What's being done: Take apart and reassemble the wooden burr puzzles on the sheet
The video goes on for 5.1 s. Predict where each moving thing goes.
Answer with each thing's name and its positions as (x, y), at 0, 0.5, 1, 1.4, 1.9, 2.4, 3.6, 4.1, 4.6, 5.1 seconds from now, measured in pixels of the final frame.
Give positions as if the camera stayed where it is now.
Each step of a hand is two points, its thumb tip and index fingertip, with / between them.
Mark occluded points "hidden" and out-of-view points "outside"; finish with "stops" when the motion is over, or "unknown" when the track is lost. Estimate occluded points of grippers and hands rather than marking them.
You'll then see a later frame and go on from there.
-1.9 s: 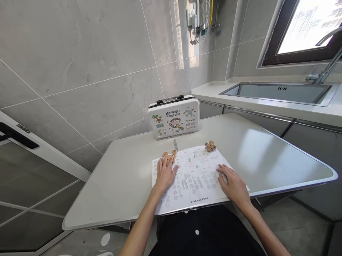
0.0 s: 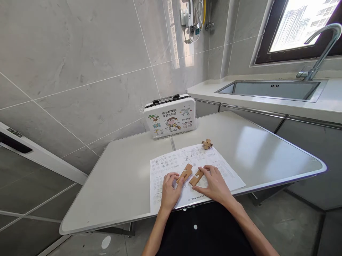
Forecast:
dark flat-slat wooden burr puzzle: (191, 175) (189, 177) (187, 174) (183, 172) (184, 172) stops
left hand: (182, 178)/(182, 182) (180, 177)/(182, 179) (179, 176)/(181, 176) (176, 174)/(177, 172) (177, 175)/(177, 171) (179, 177)/(178, 172) (182, 180)/(182, 174) (181, 179)/(182, 170) (183, 180)/(183, 169) (184, 180)/(183, 169)
right hand: (195, 185)/(198, 169) (197, 185)/(201, 181) (196, 181)/(197, 183) (189, 180)/(190, 185) (192, 176)/(193, 183) stops

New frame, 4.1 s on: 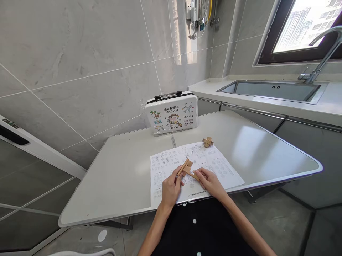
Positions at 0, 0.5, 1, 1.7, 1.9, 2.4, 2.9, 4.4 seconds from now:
right hand: (195, 171)/(195, 178) (195, 172)/(195, 179) (195, 172)/(194, 178) (194, 172)/(194, 178) (194, 172)/(193, 179) (194, 172)/(193, 179) (194, 172)/(193, 179) (188, 166)/(185, 165)

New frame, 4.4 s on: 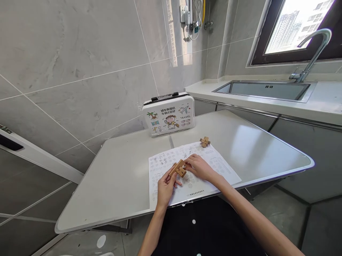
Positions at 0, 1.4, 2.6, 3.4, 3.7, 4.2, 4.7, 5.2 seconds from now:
dark flat-slat wooden burr puzzle: (180, 169) (180, 169) (182, 172) (180, 174) (182, 176) (195, 158) (214, 149) (215, 150)
left hand: (177, 173)/(175, 165) (177, 174)/(177, 167) (180, 175)/(177, 166) (183, 183)/(182, 168) (185, 188)/(182, 169) (183, 177)/(177, 165) (183, 177)/(181, 169) (184, 177)/(183, 172)
right hand: (186, 166)/(183, 165) (188, 167)/(182, 160) (187, 173)/(189, 176) (186, 176)/(189, 179) (188, 178)/(190, 180) (203, 160)/(202, 162) (215, 151)/(219, 151) (215, 151)/(217, 151)

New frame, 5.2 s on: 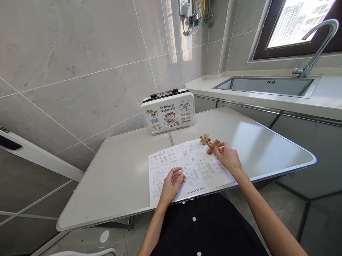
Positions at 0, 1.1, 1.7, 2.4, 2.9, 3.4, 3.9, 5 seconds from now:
left hand: (183, 175)/(183, 170) (184, 176)/(185, 172) (184, 176)/(185, 173) (180, 180)/(181, 177) (145, 182)/(141, 175) (146, 176)/(139, 169) (145, 175)/(138, 168) (145, 170)/(138, 164)
right hand: (215, 149)/(217, 148) (204, 164)/(207, 168) (204, 163)/(207, 167) (203, 164)/(206, 168) (204, 165)/(207, 169) (207, 167)/(211, 172) stops

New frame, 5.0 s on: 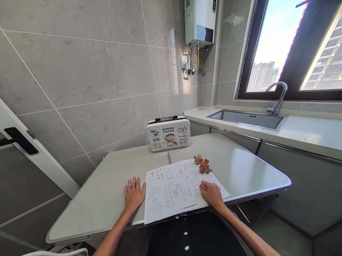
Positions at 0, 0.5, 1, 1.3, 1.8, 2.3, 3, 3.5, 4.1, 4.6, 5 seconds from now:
light blocky wooden burr puzzle: (198, 159) (198, 159) (198, 159) (198, 159) (198, 159) (200, 159) (188, 156) (185, 178) (187, 186) (186, 185) (184, 183)
left hand: (145, 184)/(139, 178) (145, 183)/(139, 178) (145, 183)/(140, 178) (146, 183)/(140, 178) (146, 183)/(140, 178) (146, 184)/(141, 178) (146, 182)/(142, 179) (187, 182)/(185, 175) (188, 192)/(187, 181) (189, 191)/(184, 179) (187, 188)/(181, 178)
right hand: (204, 187)/(207, 191) (204, 187)/(208, 191) (205, 187)/(209, 191) (205, 187)/(209, 191) (206, 183)/(210, 186) (205, 155)/(206, 155) (191, 156)/(192, 159) (189, 179)/(187, 186) (188, 193)/(186, 194) (190, 192)/(186, 189) (189, 185)/(187, 185)

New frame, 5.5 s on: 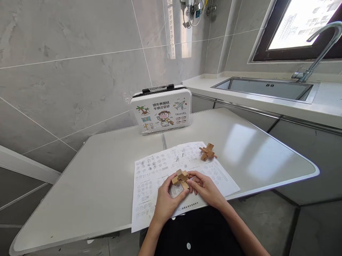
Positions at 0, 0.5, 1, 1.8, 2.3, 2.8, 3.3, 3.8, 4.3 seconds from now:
left hand: (187, 189)/(180, 173) (183, 187)/(177, 171) (178, 181)/(178, 178) (175, 182)/(171, 185) (179, 188)/(175, 188) (186, 190)/(177, 173) (186, 188)/(178, 168) (187, 186)/(188, 171) (184, 183)/(185, 169)
right hand: (188, 180)/(184, 176) (190, 176)/(187, 174) (188, 178)/(186, 176) (189, 175)/(190, 175) (191, 176)/(194, 177) (193, 178)/(197, 182) (191, 179)/(191, 177) (192, 181)/(188, 179) (190, 178)/(187, 178)

